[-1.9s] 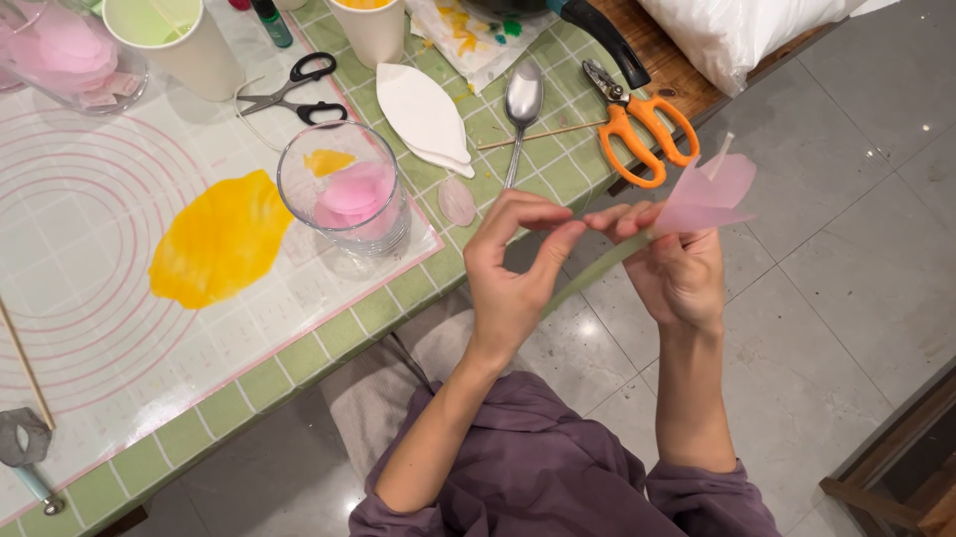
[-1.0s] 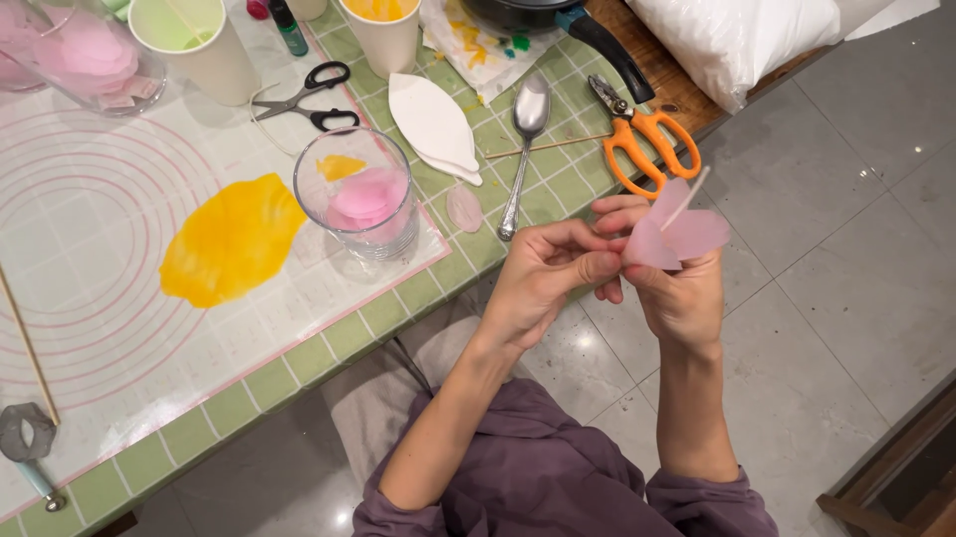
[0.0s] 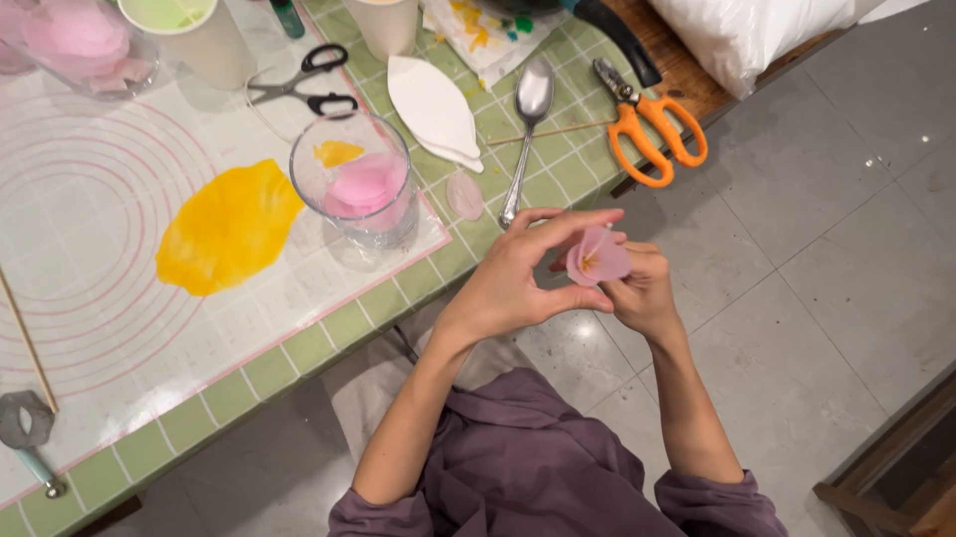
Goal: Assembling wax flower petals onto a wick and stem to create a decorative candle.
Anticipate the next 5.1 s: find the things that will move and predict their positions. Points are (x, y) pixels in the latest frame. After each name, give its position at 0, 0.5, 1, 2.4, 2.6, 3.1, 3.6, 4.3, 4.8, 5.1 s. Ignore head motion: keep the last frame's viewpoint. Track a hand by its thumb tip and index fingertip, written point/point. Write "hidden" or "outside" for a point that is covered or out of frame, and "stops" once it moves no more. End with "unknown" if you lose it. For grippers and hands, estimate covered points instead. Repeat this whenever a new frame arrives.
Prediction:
pink wax flower with green stem: (596, 261) (587, 268) (591, 274) (616, 146) (623, 138) (631, 151) (650, 187) (600, 175) (583, 175) (584, 161)
left hand: (610, 310)/(616, 227) (605, 300)/(607, 245) (617, 292)/(615, 268) (593, 215)/(588, 185) (583, 209)/(589, 188) (583, 220)/(591, 183) (621, 262)/(598, 155) (580, 205)/(577, 161) (563, 213)/(534, 167) (586, 211)/(577, 173)
right hand: (583, 264)/(576, 259) (571, 278)/(573, 267) (581, 283)/(585, 273) (598, 182)/(587, 164) (607, 178)/(581, 156) (606, 196)/(579, 185) (610, 215)/(600, 207) (574, 198)/(568, 197) (572, 201)/(565, 190) (575, 202)/(579, 178)

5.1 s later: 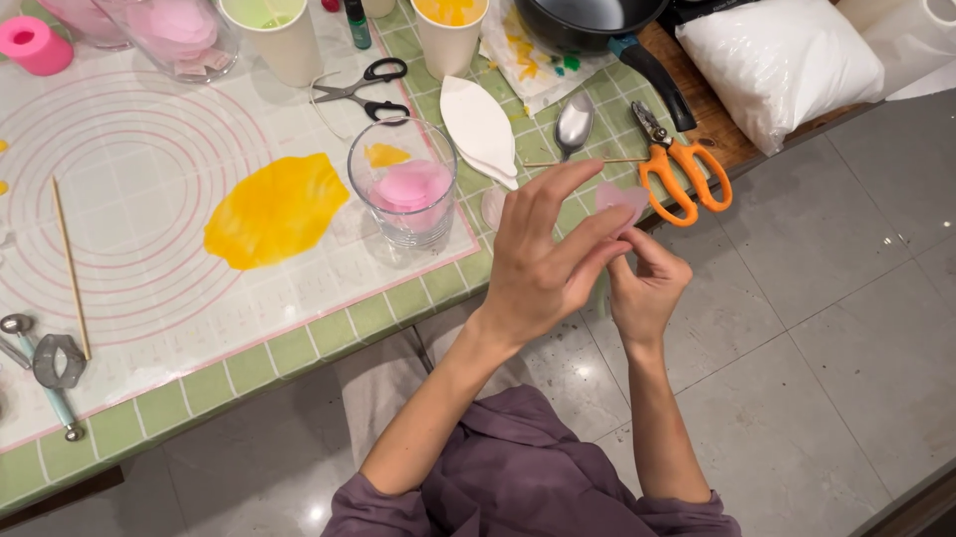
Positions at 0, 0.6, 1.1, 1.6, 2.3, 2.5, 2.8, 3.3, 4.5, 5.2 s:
pink wax flower with green stem: (623, 204) (634, 210) (662, 213) (626, 222) (608, 255) (610, 258) (602, 261) (599, 264) (600, 293) (584, 293)
left hand: (625, 248)/(622, 212) (628, 239)/(612, 223) (592, 256)/(563, 204) (593, 270)/(593, 249) (598, 287)/(603, 221) (600, 284)/(604, 229) (603, 296)/(606, 226) (615, 304)/(628, 239) (636, 316)/(623, 290) (624, 322)/(610, 292)
right hand: (608, 242)/(614, 220) (609, 238)/(611, 257) (630, 227)/(618, 221) (609, 259)/(609, 236) (579, 270)/(578, 254) (581, 270)/(581, 256) (574, 277)/(581, 257) (577, 279)/(584, 264) (592, 300)/(591, 298) (580, 299)/(581, 296)

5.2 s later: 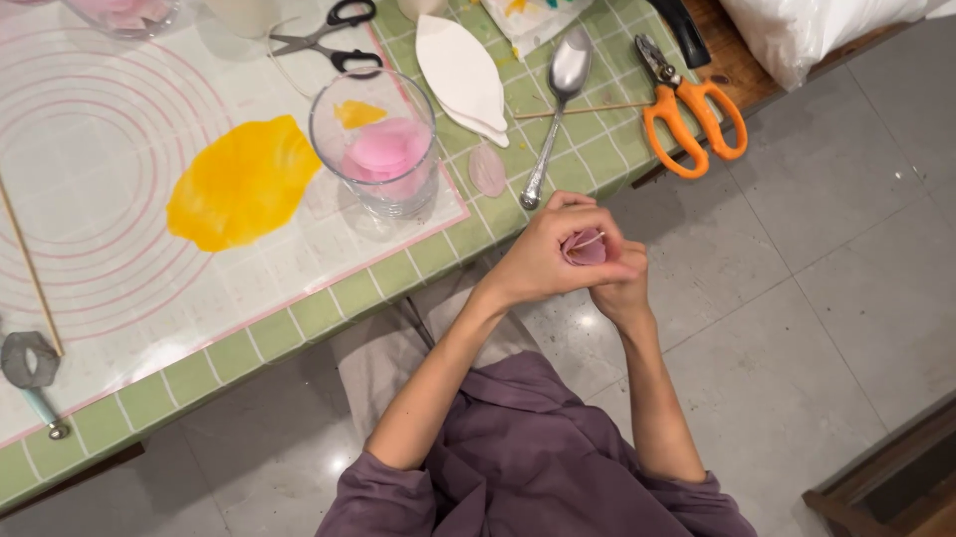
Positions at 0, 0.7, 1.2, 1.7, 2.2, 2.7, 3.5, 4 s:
pink wax flower with green stem: (584, 249) (614, 261) (628, 230) (656, 239) (668, 221) (674, 244) (667, 293) (677, 323)
pale pink wax petal: (487, 169) (487, 169) (487, 169) (487, 169) hidden hidden (725, 235) (724, 292)
left hand: (627, 281)/(612, 250) (641, 281)/(634, 252) (395, 95)/(415, 83) (392, 148)/(389, 137) (508, 165)/(517, 146) (473, 173)/(495, 139) (683, 234)/(717, 200) (635, 320)/(739, 275)
right hand: (580, 254)/(580, 250) (603, 253)/(607, 256) (600, 233)/(594, 224) (616, 238)/(619, 235) (650, 236)/(633, 221) (674, 260)/(636, 234) (673, 324)/(665, 241) (666, 332)/(639, 267)

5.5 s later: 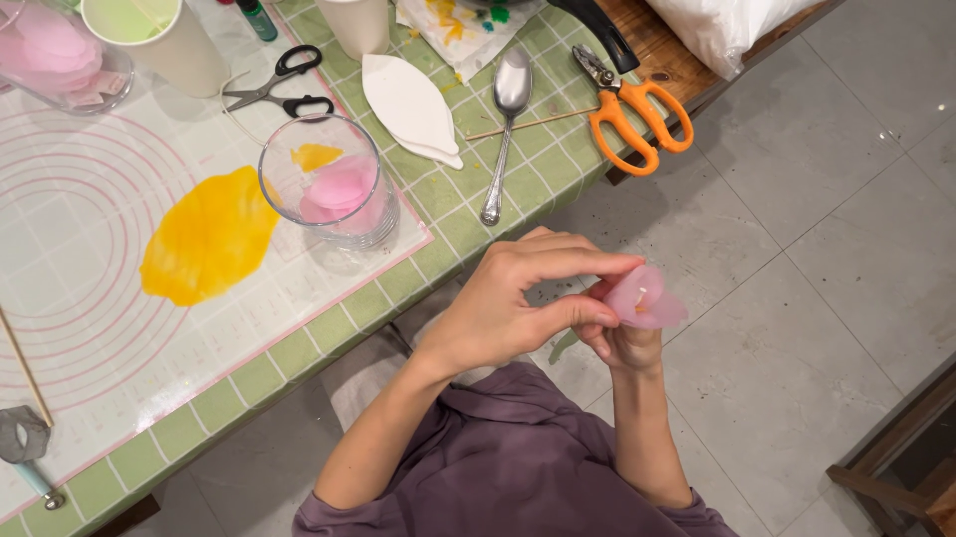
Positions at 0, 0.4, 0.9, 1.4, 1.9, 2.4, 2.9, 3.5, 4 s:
pink wax flower with green stem: (641, 303) (635, 309) (649, 317) (677, 330) (672, 329) (666, 316) (667, 294) (691, 257) (678, 253)
pale pink wax petal: (629, 282) (625, 286) hidden hidden hidden hidden (631, 251) outside hidden
left hand: (606, 319)/(627, 266) (599, 325)/(624, 272) (617, 327)/(650, 275) (669, 348)/(684, 287) (678, 345)/(694, 274) (671, 344)/(688, 268) (636, 297)/(643, 231) outside outside
right hand: (632, 305)/(596, 294) (624, 308)/(595, 311) (611, 280)/(598, 277) (633, 277)/(619, 277) (617, 366)/(605, 364) (640, 278)/(622, 284) (646, 287)/(626, 295) (687, 275)/(663, 256) (677, 270)/(652, 249)

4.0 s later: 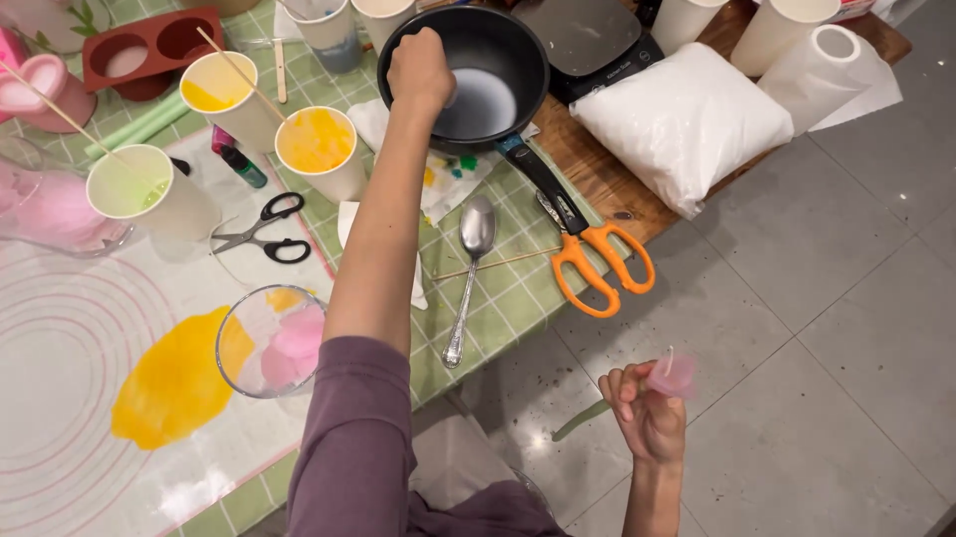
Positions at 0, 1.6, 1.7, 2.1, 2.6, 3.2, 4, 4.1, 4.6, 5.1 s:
pink wax flower with green stem: (666, 377) (680, 417) (695, 399) (684, 405) (684, 409) (648, 406) (645, 499) (645, 509) (635, 491) (626, 483)
pale pink wax petal: hidden hidden (486, 111) (514, 169) (560, 263) (638, 426) (621, 487) (618, 498) (607, 484) (600, 470)
right hand: (666, 395)/(639, 372) (674, 426)/(648, 376) (691, 414)/(649, 388) (676, 433)/(634, 344) (652, 429)/(631, 367) (639, 434)/(617, 378) (628, 437)/(609, 411) (628, 436)/(608, 411) (588, 498)/(577, 475) (613, 454)/(601, 427)

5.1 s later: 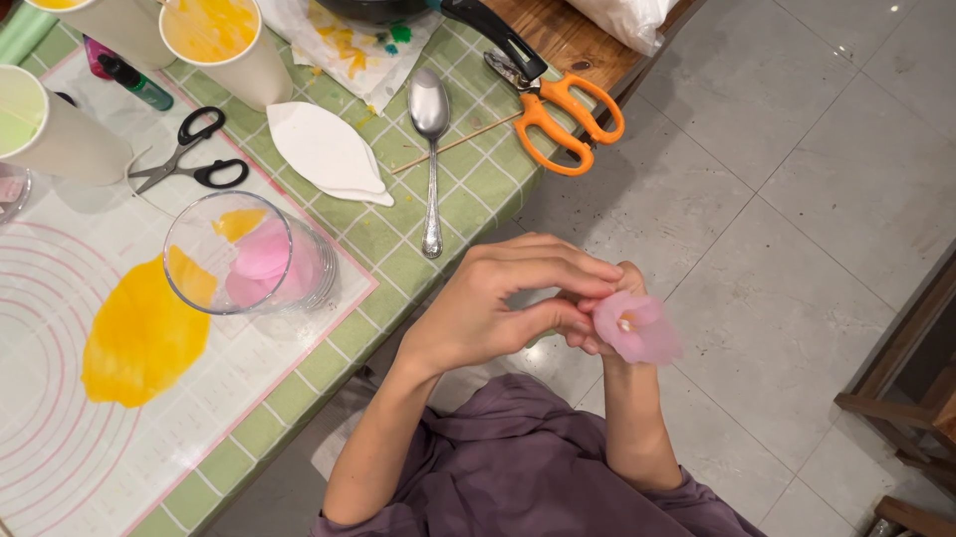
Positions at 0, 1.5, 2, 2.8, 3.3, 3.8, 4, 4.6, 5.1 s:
pink wax flower with green stem: (633, 327) (630, 181) (673, 170) (730, 158) (711, 101) outside outside outside outside
small black saucepan: (376, 6) (376, 6) (376, 6) outside outside outside outside outside outside
left hand: (581, 325)/(603, 288) (607, 208)/(609, 190) (557, 152)/(569, 130) (490, 45)/(507, 57) outside outside outside outside outside
right hand: (615, 314)/(600, 292) (631, 203)/(602, 193) (672, 193)/(631, 183) (723, 181)/(694, 176) (714, 131)/(674, 119) outside outside outside outside

